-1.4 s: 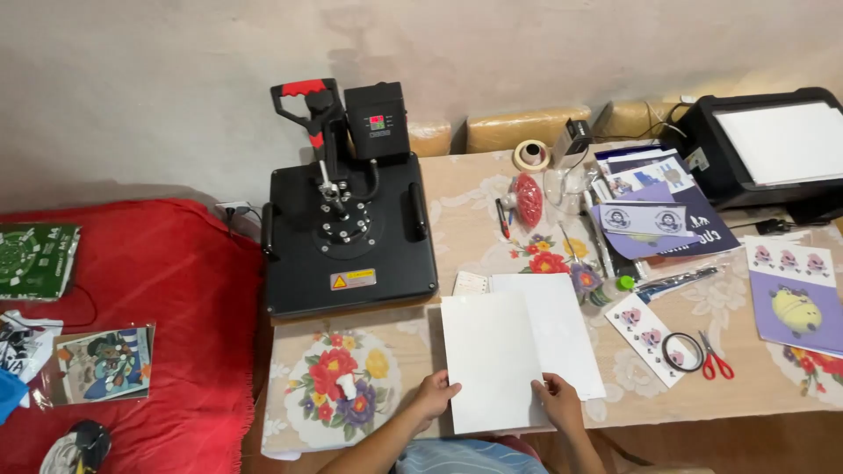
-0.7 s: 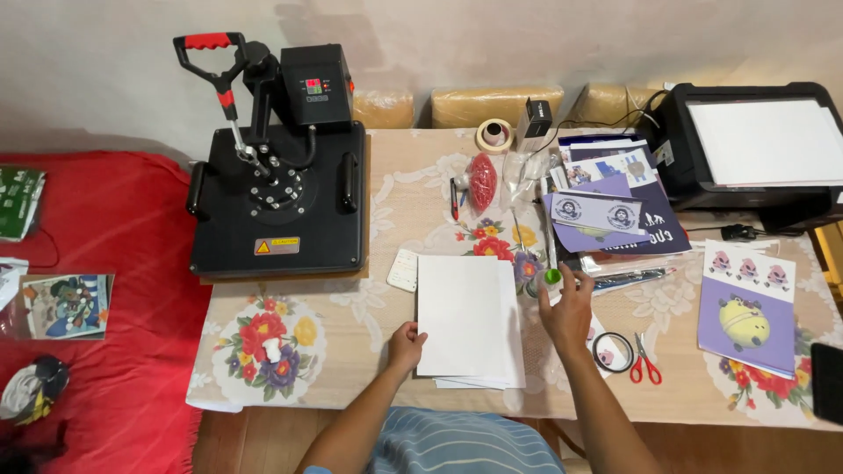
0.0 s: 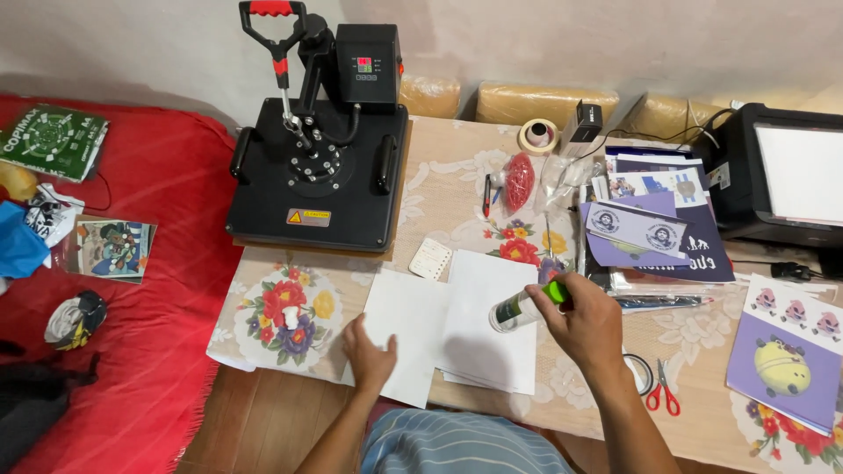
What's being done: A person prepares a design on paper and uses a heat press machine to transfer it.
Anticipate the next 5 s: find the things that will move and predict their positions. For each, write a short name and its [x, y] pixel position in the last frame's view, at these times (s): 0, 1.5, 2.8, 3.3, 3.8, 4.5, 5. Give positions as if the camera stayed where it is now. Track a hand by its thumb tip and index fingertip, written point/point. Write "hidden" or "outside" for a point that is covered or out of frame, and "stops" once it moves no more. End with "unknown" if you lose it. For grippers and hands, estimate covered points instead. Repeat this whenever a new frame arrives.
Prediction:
white rectangular sheet: [399, 334] [387, 322] stops
small clear bottle: [519, 309] [461, 386] [282, 340] [302, 337] [290, 336] stops
green bottle cap: [555, 292] hidden [304, 336] [310, 323] [281, 314] [303, 324] [301, 338]
left hand: [392, 336]/[365, 316] [475, 409]/[474, 393] [330, 362]/[332, 340] [343, 353]/[343, 331] [302, 335]/[310, 315] [297, 354]/[306, 317] [322, 348]/[331, 321]
right hand: [530, 293]/[555, 293] [495, 424]/[480, 409] [316, 357]/[309, 353] [311, 336]/[311, 331] [278, 328]/[289, 310] [300, 333]/[304, 317] [310, 345]/[303, 332]

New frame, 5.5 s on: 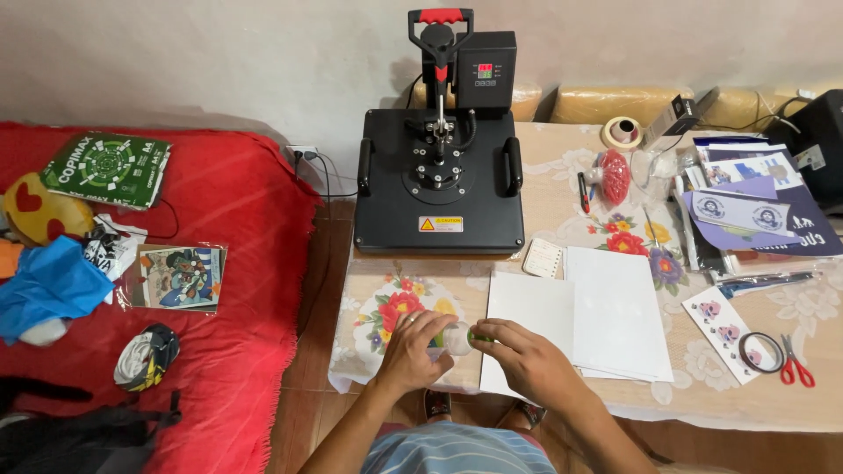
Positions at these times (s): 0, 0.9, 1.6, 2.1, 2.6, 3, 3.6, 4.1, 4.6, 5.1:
small clear bottle: [449, 338] [465, 357] [457, 349] [447, 300] [463, 293] [466, 329] [457, 339] [448, 344] [441, 358] [455, 358]
green bottle cap: [478, 337] [499, 359] [504, 355] [504, 336] [517, 324] [481, 320] [471, 323] [463, 342] [474, 351] [489, 363]
left hand: [451, 354]/[456, 320] [470, 378]/[486, 341] [473, 345]/[461, 314] [477, 292]/[489, 295] [465, 282]/[487, 286] [489, 337]/[480, 312] [481, 342]/[477, 327] [466, 356]/[465, 339] [447, 378]/[463, 358] [458, 386]/[478, 354]
right hand: [499, 346]/[472, 341] [493, 376]/[504, 355] [494, 365]/[498, 345] [518, 321]/[504, 362] [529, 324]/[524, 353] [477, 328]/[491, 329] [499, 340]/[456, 328] [501, 351]/[465, 358] [501, 356]/[454, 369] [501, 376]/[491, 347]

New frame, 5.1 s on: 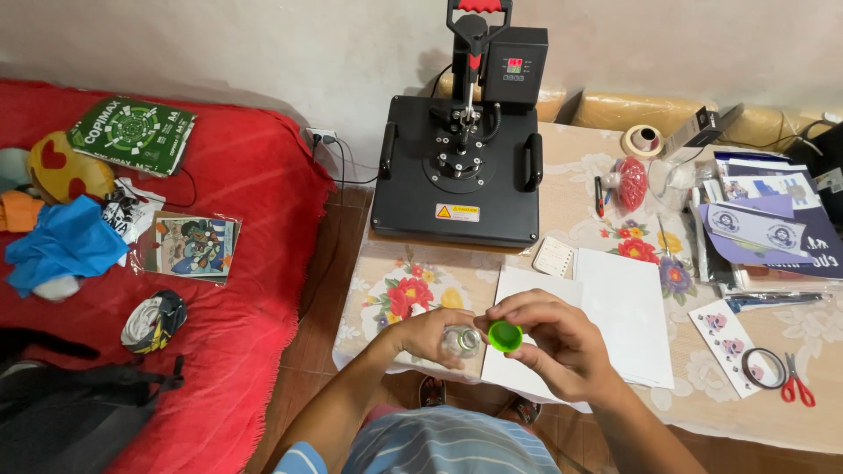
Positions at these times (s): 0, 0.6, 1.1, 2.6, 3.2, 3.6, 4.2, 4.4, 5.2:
small clear bottle: [461, 342] [450, 330] stops
green bottle cap: [504, 336] [536, 328] [539, 320] [519, 308] [518, 305] [528, 305] [597, 297] [629, 293] [731, 304]
white cotton wad: [418, 313] [418, 313] hidden [501, 304] [506, 302] [514, 301] [541, 291] [575, 290] [667, 303]
left hand: [463, 369]/[484, 340] [462, 343]/[457, 317] [418, 340]/[432, 309] [496, 311]/[497, 297] [494, 304]/[512, 313] [511, 305]/[515, 312] [542, 289]/[552, 279] [586, 292]/[597, 280] [698, 309]/[719, 308]
right hand: [515, 349]/[507, 320] [535, 353]/[546, 318] [537, 344]/[551, 312] [510, 322]/[518, 297] [512, 316]/[517, 297] [522, 313]/[526, 296] [584, 317]/[597, 292] [612, 315]/[626, 288] [697, 312]/[712, 302]

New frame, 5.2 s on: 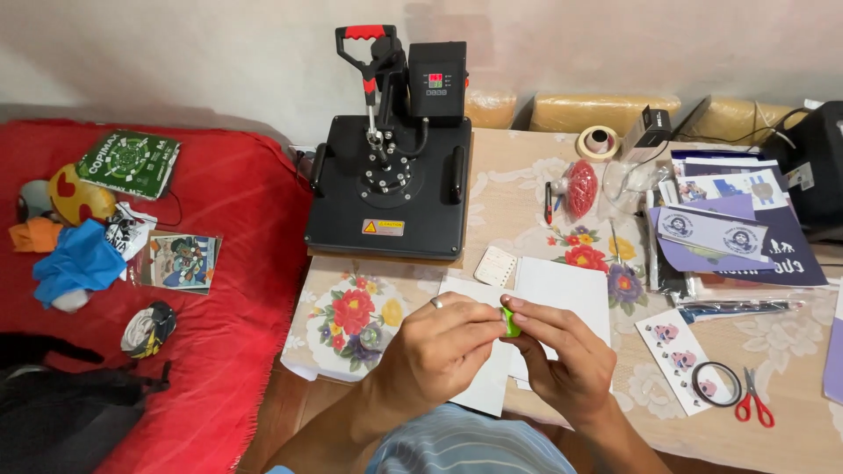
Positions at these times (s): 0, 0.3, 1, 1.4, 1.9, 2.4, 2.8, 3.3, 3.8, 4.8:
small clear bottle: [371, 338] [371, 338] [371, 338] [371, 338] [371, 338] [371, 338] [326, 333] [327, 310] [358, 330] [602, 224]
green bottle cap: [510, 323] [518, 329] [530, 273] [539, 246] [543, 243] stops
white cotton wad: [501, 317] [504, 328] [470, 324] [440, 361] [426, 356] [402, 353] [265, 377] [279, 406] [311, 369] [364, 336]
left hand: [494, 326]/[506, 326] [503, 329]/[496, 340] [463, 332]/[462, 309] [440, 366]/[431, 346] [428, 362]/[420, 346] [401, 359]/[393, 345] [266, 378]/[246, 378] [276, 410]/[260, 400] [305, 373]/[295, 358] [366, 338]/[359, 325]
right hand: [514, 328]/[515, 319] [520, 336]/[521, 324] [526, 284]/[536, 264] [537, 251]/[540, 241] [541, 253]/[551, 245] [478, 375]/[475, 368] [339, 351]/[334, 321] [317, 327]/[323, 303] [348, 346]/[353, 321] [584, 224]/[606, 225]

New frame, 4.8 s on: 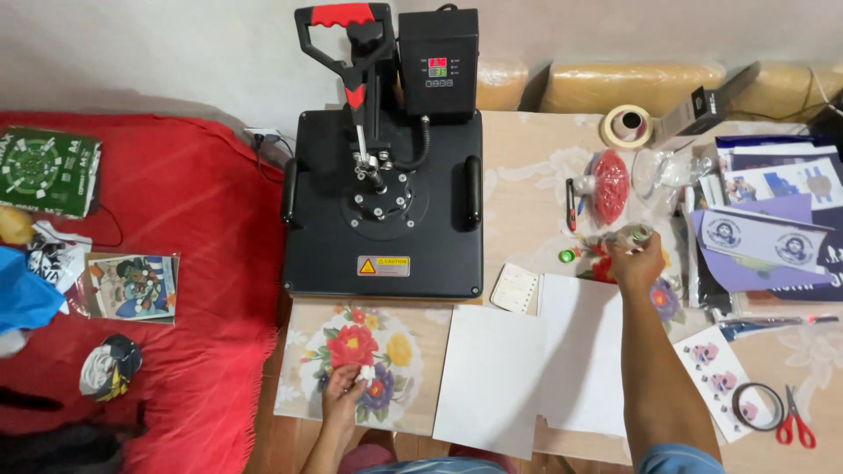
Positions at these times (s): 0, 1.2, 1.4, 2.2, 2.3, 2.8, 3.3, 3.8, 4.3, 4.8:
white cotton wad: [365, 374] [375, 370] [375, 370] [375, 370] [375, 370] [375, 370] [442, 363] [513, 357] [523, 351] [524, 353]
left hand: [368, 379]/[358, 364] [420, 24]/[359, 38] [414, 38]/[379, 37] [396, 39]/[372, 48] [396, 39]/[370, 50] [389, 51]/[366, 63] [409, 47]/[382, 58] [396, 46]/[378, 44] [382, 42]/[365, 50] [384, 51]/[357, 68]
right hand: [608, 239]/[633, 241] [459, 174]/[488, 172] [460, 179]/[480, 184] [433, 351]/[430, 358] [417, 379]/[417, 389] [388, 413]/[384, 389] [373, 378]/[367, 360] [523, 356]/[523, 350] [527, 350]/[530, 345] [525, 356]/[529, 340]

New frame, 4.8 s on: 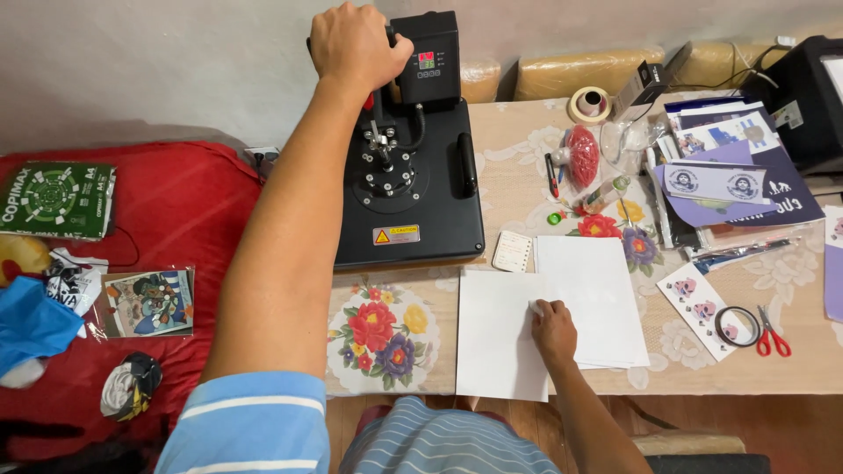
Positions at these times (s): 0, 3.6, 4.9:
left hand: [391, 41]/[371, 55] [410, 38]/[383, 57] [417, 53]/[380, 58]

